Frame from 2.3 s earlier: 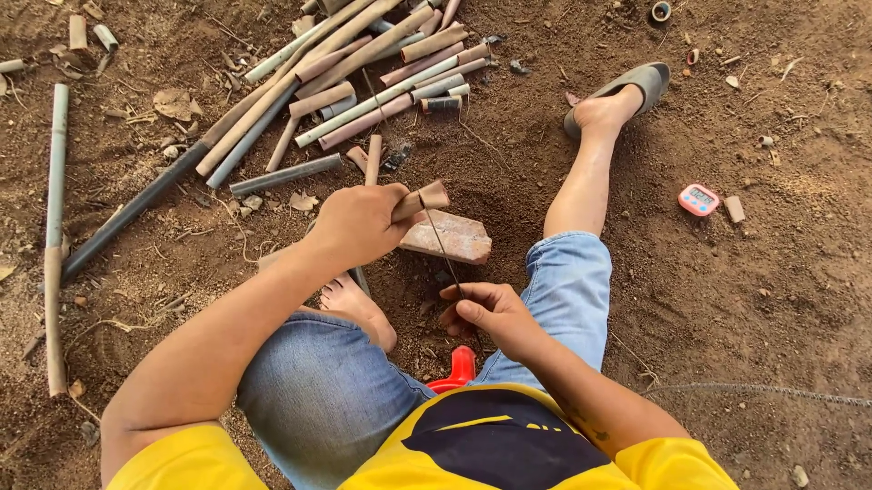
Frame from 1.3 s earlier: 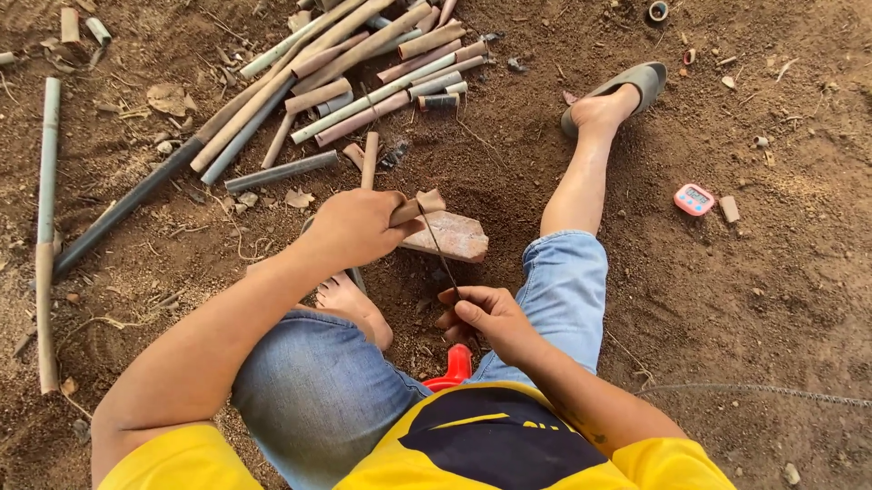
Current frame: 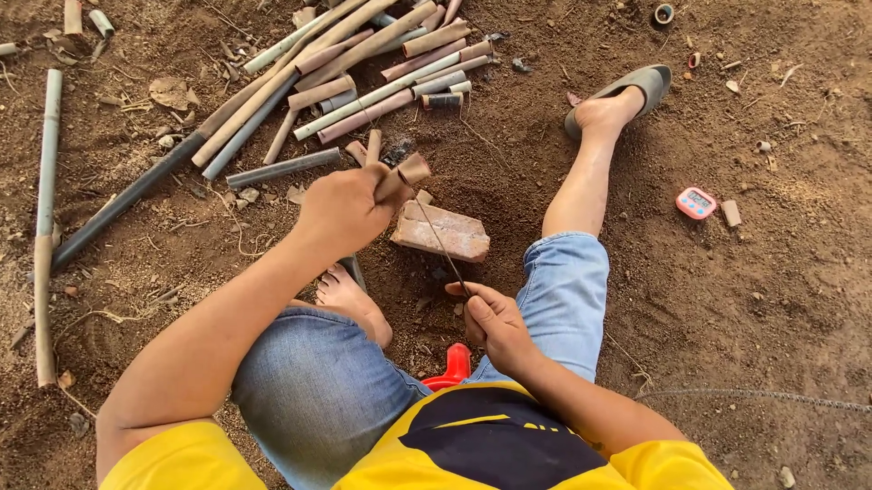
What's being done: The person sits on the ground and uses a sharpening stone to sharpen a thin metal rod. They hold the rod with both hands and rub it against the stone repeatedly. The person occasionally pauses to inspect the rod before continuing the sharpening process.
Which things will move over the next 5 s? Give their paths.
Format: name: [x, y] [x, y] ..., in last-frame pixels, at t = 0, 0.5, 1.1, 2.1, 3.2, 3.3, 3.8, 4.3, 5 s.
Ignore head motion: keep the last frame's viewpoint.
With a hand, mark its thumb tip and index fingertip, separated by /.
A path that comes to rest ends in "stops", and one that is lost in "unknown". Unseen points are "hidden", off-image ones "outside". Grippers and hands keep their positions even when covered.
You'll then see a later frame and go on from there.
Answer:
pinkish-brown plastic pipe with notched end: [357, 207] [363, 219] [356, 198] [355, 202] [333, 217] [324, 209] [341, 211] [333, 210] [338, 221]
thin saw blade with black handle: [413, 195] [414, 191] [404, 190] [402, 205] [442, 219] [438, 224] [448, 220] stops
left hand: [405, 191]/[390, 201] [415, 206]/[400, 211] [395, 188]/[378, 197] [380, 204]/[382, 215] [410, 195]/[387, 183] [400, 190]/[379, 179] [423, 205]/[407, 192] [414, 193]/[398, 182] [420, 211]/[404, 201]
right hand: [472, 297]/[451, 287] [473, 295]/[451, 286] [473, 301]/[454, 293] [459, 310]/[444, 317] [480, 310]/[471, 327] [479, 316]/[470, 335] [481, 306]/[471, 322] stops

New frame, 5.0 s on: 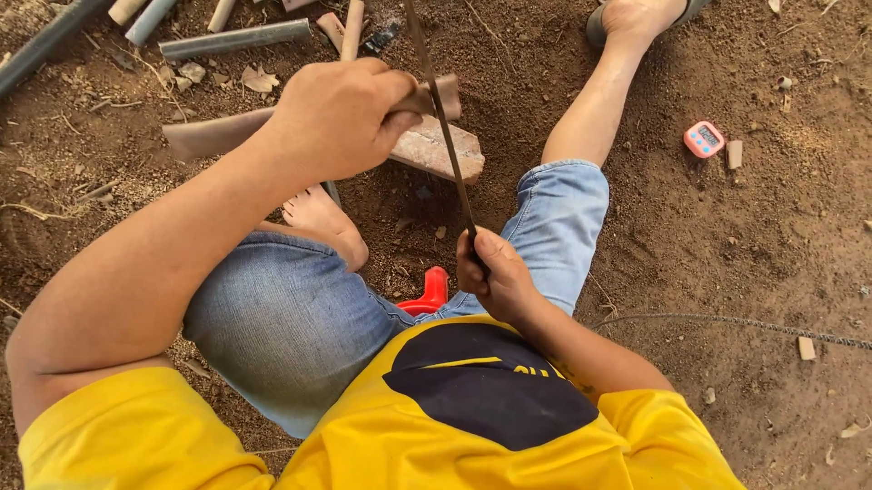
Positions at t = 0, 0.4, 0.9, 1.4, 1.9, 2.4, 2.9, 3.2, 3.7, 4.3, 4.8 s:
pinkish-brown plastic pipe with notched end: [313, 120] [326, 127] [332, 130] [342, 130] [342, 129] [351, 125] [351, 138] [348, 132] [353, 140] [349, 134] [332, 130]
thin saw blade with black handle: [446, 129] [437, 126] [434, 121] [432, 123] [433, 124] [430, 117] [428, 117] [422, 113] [425, 115] [397, 109] [408, 110]
left hand: [419, 117]/[399, 101] [418, 125]/[383, 99] [421, 119]/[384, 115] [424, 115]/[383, 123] [424, 112]/[383, 122] [410, 102]/[395, 118] [414, 133]/[393, 143] [410, 114]/[389, 130] [417, 133]/[389, 145] [416, 142]/[385, 164] [405, 121]/[374, 131]

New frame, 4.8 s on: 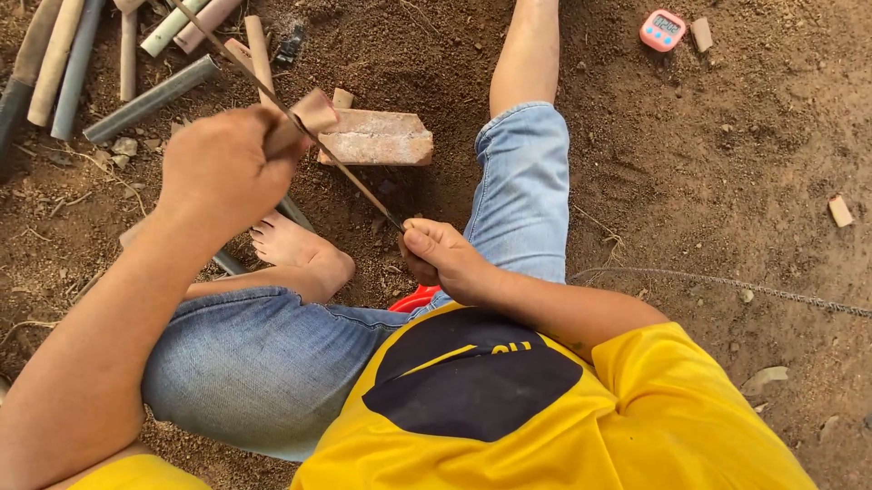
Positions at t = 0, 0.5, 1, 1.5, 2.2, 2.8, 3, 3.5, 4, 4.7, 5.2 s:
pinkish-brown plastic pipe with notched end: [232, 171] [235, 165] [234, 160] [234, 159] [220, 173] [241, 180] [233, 163] [258, 153] [224, 132] [236, 142] [261, 167]
thin saw blade with black handle: [300, 124] [288, 126] [317, 144] [346, 134] [342, 128] [339, 137] [323, 125] [345, 135] [337, 130] [337, 131] [345, 138]
left hand: [302, 136]/[279, 156] [291, 139]/[262, 167] [307, 144]/[266, 174] [294, 136]/[255, 158] [295, 143]/[264, 174] [278, 119]/[279, 139] [274, 116]/[290, 115] [306, 136]/[303, 111] [279, 116]/[282, 97] [280, 121]/[288, 107] [310, 139]/[309, 147]
right hand: [406, 235]/[423, 254] [405, 240]/[421, 257] [409, 235]/[421, 256] [412, 217]/[405, 204] [428, 227]/[414, 184] [424, 217]/[407, 185] [428, 217]/[408, 186] [419, 212]/[400, 180] stops

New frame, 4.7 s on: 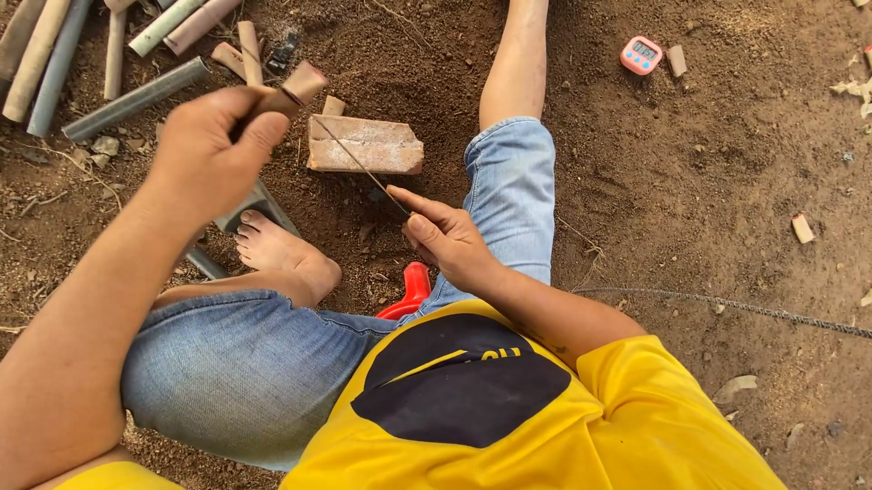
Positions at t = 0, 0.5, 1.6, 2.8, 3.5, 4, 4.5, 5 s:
pinkish-brown plastic pipe with notched end: [234, 144] [258, 170] [253, 198] [247, 194] [291, 166] [293, 160] stops
thin saw blade with black handle: [334, 137] [342, 145] [358, 152] [347, 153] [321, 109] [349, 128] [362, 141] [364, 142]
left hand: [279, 125]/[287, 112] [309, 144]/[306, 152] [268, 209]/[253, 202] [269, 196]/[259, 194] [337, 139]/[316, 132] [312, 140]/[312, 122] [317, 133]/[307, 127] [326, 130]/[307, 127]
right hand: [410, 220]/[391, 188] [409, 218]/[390, 186] [418, 219]/[407, 181] [398, 206]/[387, 174] [370, 166]/[356, 130] [406, 193]/[388, 156] [417, 201]/[400, 166] [419, 208]/[404, 172]

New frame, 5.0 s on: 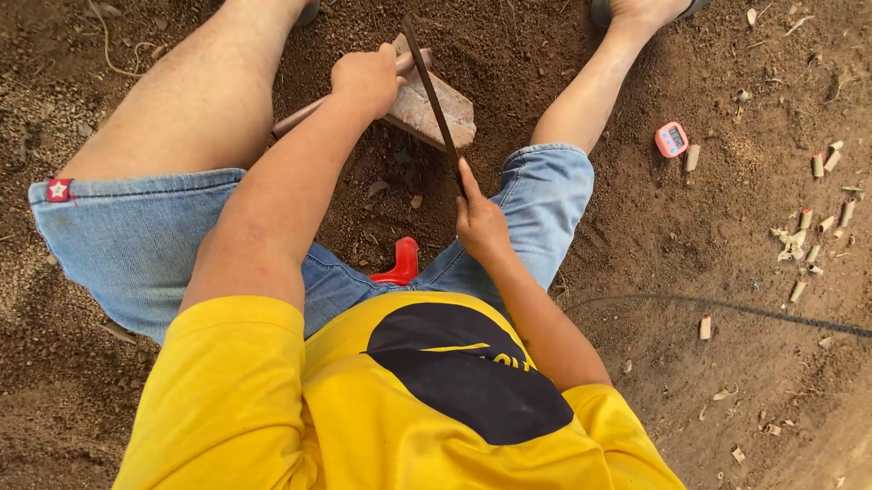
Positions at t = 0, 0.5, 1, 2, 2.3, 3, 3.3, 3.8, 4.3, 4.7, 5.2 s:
thin saw blade with black handle: [437, 113] [436, 119] [437, 129] [436, 112] [423, 70] [431, 90] [422, 62] [426, 73] [422, 52] [430, 88] [450, 87]
right hand: [460, 200]/[462, 159] [449, 209]/[456, 169] [448, 202]/[453, 163] [453, 187]/[452, 146] [448, 159]/[446, 119] [449, 192]/[449, 152] [445, 156]/[445, 114] [451, 161]/[447, 118] [442, 156]/[443, 114] [445, 176]/[447, 134] [443, 167]/[462, 133]

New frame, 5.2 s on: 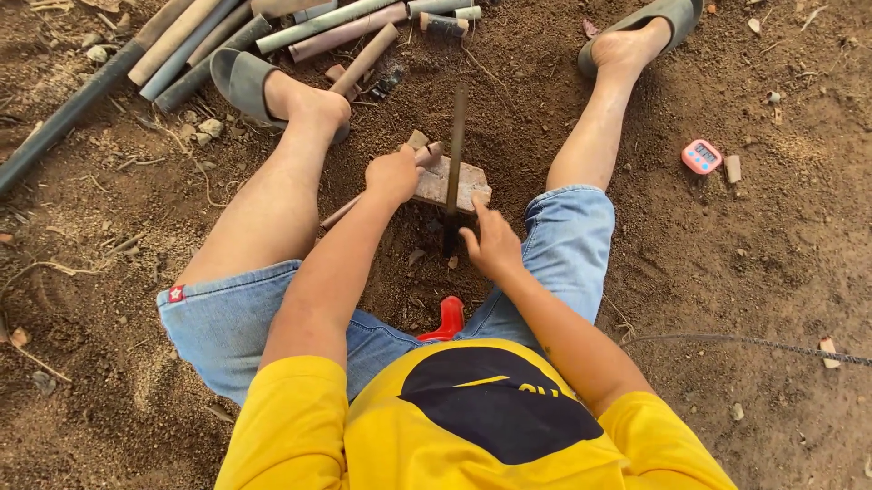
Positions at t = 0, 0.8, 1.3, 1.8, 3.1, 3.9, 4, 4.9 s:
thin saw blade with black handle: [455, 163] [478, 213] [472, 224] [492, 247] [438, 168] stops
right hand: [463, 230]/[474, 198] [436, 250]/[452, 244] [433, 230]/[440, 240] [477, 271]/[467, 260] [477, 231]/[467, 198] [479, 251]/[471, 216] [476, 246]/[470, 212] [467, 249]/[463, 211]

